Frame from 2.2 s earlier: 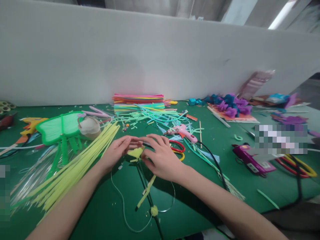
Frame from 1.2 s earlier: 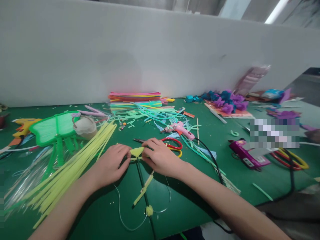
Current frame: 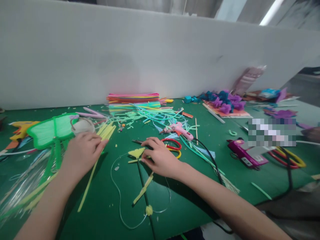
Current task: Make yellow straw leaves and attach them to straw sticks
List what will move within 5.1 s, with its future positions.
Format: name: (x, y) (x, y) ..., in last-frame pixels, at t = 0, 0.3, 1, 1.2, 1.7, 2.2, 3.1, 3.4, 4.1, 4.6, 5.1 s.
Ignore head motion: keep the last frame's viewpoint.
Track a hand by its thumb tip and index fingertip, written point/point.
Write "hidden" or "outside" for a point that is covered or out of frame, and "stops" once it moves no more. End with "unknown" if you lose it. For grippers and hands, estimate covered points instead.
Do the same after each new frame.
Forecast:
left hand: (109, 142)/(104, 147) (132, 162)/(130, 161) (129, 158)/(128, 162) (128, 157)/(128, 159) (126, 155)/(125, 158) (124, 156)/(123, 157) (128, 154)/(131, 152) (132, 152)/(132, 154) (130, 159)/(134, 159) (134, 153)/(135, 155) (133, 156)/(135, 155)
right hand: (143, 159)/(144, 159) (143, 158)/(143, 159) (145, 160)/(146, 160) (145, 161)/(146, 160) (142, 161)/(144, 160) (142, 161)/(143, 161) (140, 157)/(142, 157) (139, 158)/(142, 158) (139, 157)/(142, 157) (140, 150)/(139, 154) (144, 158)/(150, 163)

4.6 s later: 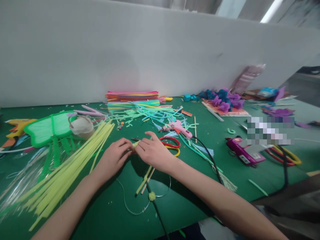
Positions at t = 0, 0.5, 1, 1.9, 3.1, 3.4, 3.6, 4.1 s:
left hand: (133, 150)/(135, 153) (132, 154)/(134, 152) (133, 154)/(135, 154) (134, 153)/(133, 155) (126, 149)/(127, 147) (119, 151)/(112, 155) (118, 152)/(109, 157) (116, 152)/(107, 156)
right hand: (139, 148)/(138, 151) (144, 156)/(150, 161) (137, 155)/(132, 152) (137, 151)/(132, 144) (142, 155)/(141, 157) (147, 153)/(149, 155) stops

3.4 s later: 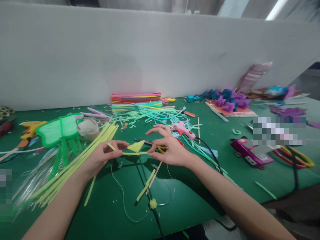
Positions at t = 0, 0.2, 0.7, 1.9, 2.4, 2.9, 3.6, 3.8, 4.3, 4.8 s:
green stick with yellow pipe-cleaner leaf: (145, 182) (144, 182) (143, 182) (147, 179) (147, 182) (148, 190) (147, 190) (147, 191) (145, 192) (144, 193)
left hand: (123, 151)/(116, 155) (122, 152)/(113, 157) (120, 152)/(112, 156) (138, 157)/(135, 159) (138, 157)/(136, 156) (139, 162)/(139, 155) (142, 157)/(141, 158) (143, 154)/(141, 159) (142, 154)/(138, 160) (140, 154)/(137, 160)
right hand: (150, 154)/(152, 155) (151, 155)/(154, 156) (151, 154)/(154, 156) (148, 153)/(148, 153) (144, 152)/(145, 150) (145, 153)/(145, 146) (142, 149)/(142, 149) (142, 149)/(142, 149) (143, 150)/(139, 151) (140, 157)/(135, 154)

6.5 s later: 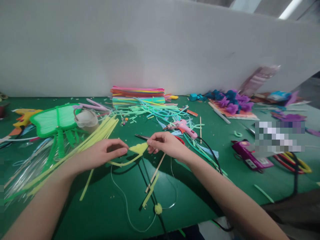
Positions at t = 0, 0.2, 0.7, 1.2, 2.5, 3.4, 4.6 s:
green stick with yellow pipe-cleaner leaf: (150, 183) (151, 178) (152, 178) (153, 179) (153, 189) (148, 182) (137, 182)
left hand: (127, 151)/(129, 150) (113, 157)/(110, 161) (115, 160)/(112, 162) (129, 159)/(126, 160) (122, 140)/(122, 148) (122, 130)/(120, 134) (129, 140)/(128, 141)
right hand: (146, 141)/(148, 146) (150, 138)/(152, 142) (151, 138)/(152, 141) (150, 138)/(153, 143) (151, 147)/(144, 147) (135, 155)/(135, 148) (132, 143)/(135, 148)

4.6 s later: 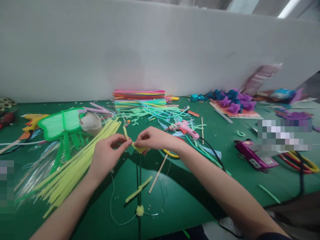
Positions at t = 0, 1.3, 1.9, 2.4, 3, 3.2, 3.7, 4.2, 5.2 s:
green stick with yellow pipe-cleaner leaf: (140, 183) (139, 190) (139, 192) (138, 191) (142, 195) (147, 193) (154, 173) (153, 177) (151, 182)
left hand: (132, 142)/(131, 143) (129, 146)/(129, 157) (133, 151)/(127, 158) (125, 138)/(128, 151) (138, 156)/(136, 148) (135, 148)/(134, 143) (148, 134)/(147, 133) (150, 139)/(149, 138) (148, 146)/(143, 145)
right hand: (134, 145)/(138, 150) (129, 152)/(132, 155) (127, 153)/(131, 152) (135, 147)/(128, 146) (137, 147)/(131, 134) (139, 145)/(134, 122) (147, 145)/(149, 142) (149, 141)/(150, 140) (151, 142)/(148, 140)

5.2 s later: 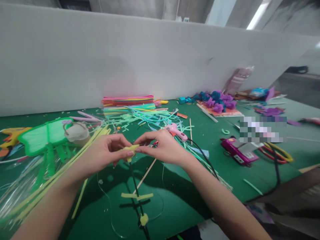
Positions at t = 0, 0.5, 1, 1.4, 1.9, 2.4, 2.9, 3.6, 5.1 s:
green stick with yellow pipe-cleaner leaf: (136, 190) (135, 191) (135, 191) (135, 191) (137, 189) (138, 192) (139, 187) (135, 187) (139, 199)
left hand: (133, 153)/(130, 152) (132, 153)/(129, 153) (133, 155)/(132, 151) (134, 155)/(132, 152) (131, 144)/(131, 149) (131, 156)/(131, 153) (127, 151)/(131, 143) (119, 136)/(126, 141) (124, 152)/(128, 158)
right hand: (135, 149)/(134, 147) (136, 148)/(136, 150) (134, 149)/(136, 148) (132, 146)/(135, 150) (135, 147)/(136, 146) (132, 149)/(136, 151) (137, 144)/(136, 147) (136, 143)/(136, 149) (121, 193)/(122, 191)

